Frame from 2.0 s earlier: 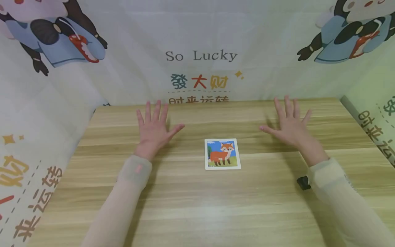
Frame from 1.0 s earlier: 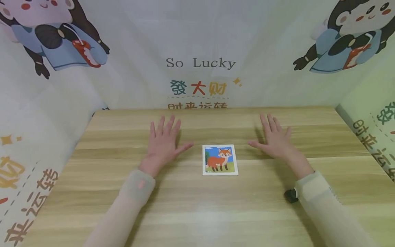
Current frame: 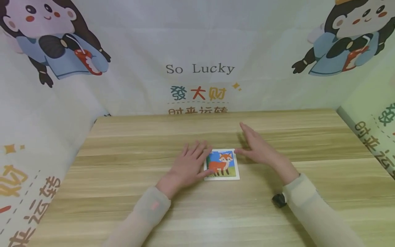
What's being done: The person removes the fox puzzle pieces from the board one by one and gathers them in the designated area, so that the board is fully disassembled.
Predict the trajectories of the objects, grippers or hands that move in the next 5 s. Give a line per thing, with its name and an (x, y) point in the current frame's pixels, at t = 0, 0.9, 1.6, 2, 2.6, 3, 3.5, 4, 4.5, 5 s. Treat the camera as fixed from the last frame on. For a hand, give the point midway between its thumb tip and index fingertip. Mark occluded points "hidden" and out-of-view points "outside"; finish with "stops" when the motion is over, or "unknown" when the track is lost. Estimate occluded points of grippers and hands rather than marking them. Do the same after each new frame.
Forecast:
left hand: (207, 156) (220, 174) (221, 178) (221, 179) unknown
right hand: (230, 135) (216, 140) (207, 150) (206, 151) (204, 151) (203, 151) (205, 154) stops

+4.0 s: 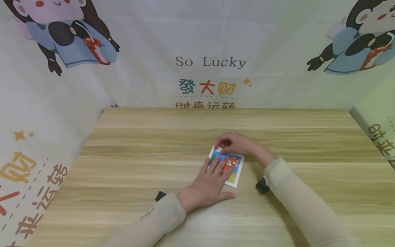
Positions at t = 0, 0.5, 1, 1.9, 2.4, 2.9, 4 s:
sky and treetop puzzle piece: (218, 153) (218, 153) (219, 152) (218, 153) (219, 151) (232, 138) (258, 139)
right hand: (211, 149) (211, 149) (213, 150) (210, 149) (211, 145) (224, 133) (249, 135)

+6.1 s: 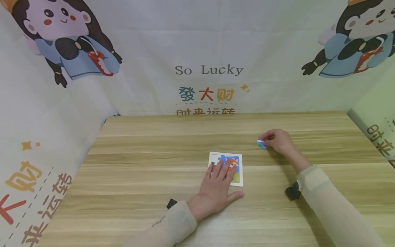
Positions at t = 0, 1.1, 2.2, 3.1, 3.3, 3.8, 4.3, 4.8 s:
right hand: (252, 140) (245, 134) (219, 145) (216, 154) stops

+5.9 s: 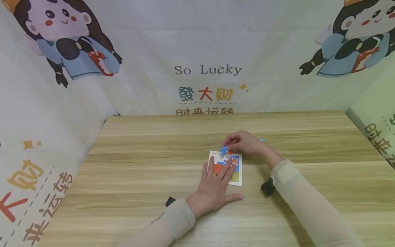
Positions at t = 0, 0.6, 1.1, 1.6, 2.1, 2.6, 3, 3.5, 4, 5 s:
sky and fox ear puzzle piece: (225, 151) (233, 141) (243, 138) (255, 136) (264, 138) (268, 141) (269, 142) stops
right hand: (218, 146) (227, 136) (236, 134) (249, 132) (256, 134) (260, 136) (261, 137) (262, 138) (262, 139) (255, 136)

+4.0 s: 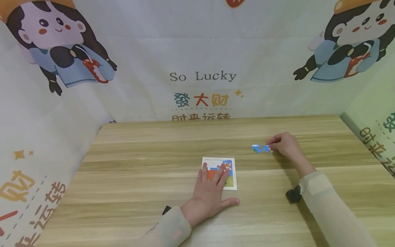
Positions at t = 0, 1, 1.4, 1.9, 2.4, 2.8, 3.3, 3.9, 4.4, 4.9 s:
right hand: (259, 144) (252, 140) (241, 141) (229, 147) (219, 158) (218, 160) (218, 162) (219, 161) (218, 161) (221, 158)

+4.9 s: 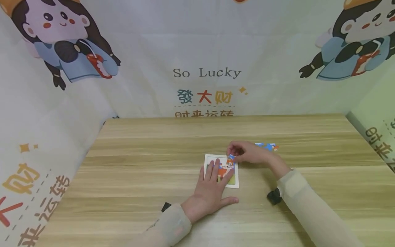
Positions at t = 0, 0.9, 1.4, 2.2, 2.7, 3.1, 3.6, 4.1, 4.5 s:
fox face corner puzzle piece: (231, 159) (269, 139) (282, 140) (284, 146) stops
right hand: (223, 156) (260, 134) (271, 135) (274, 142) (273, 141) (260, 136) (233, 137) (207, 153) (205, 158)

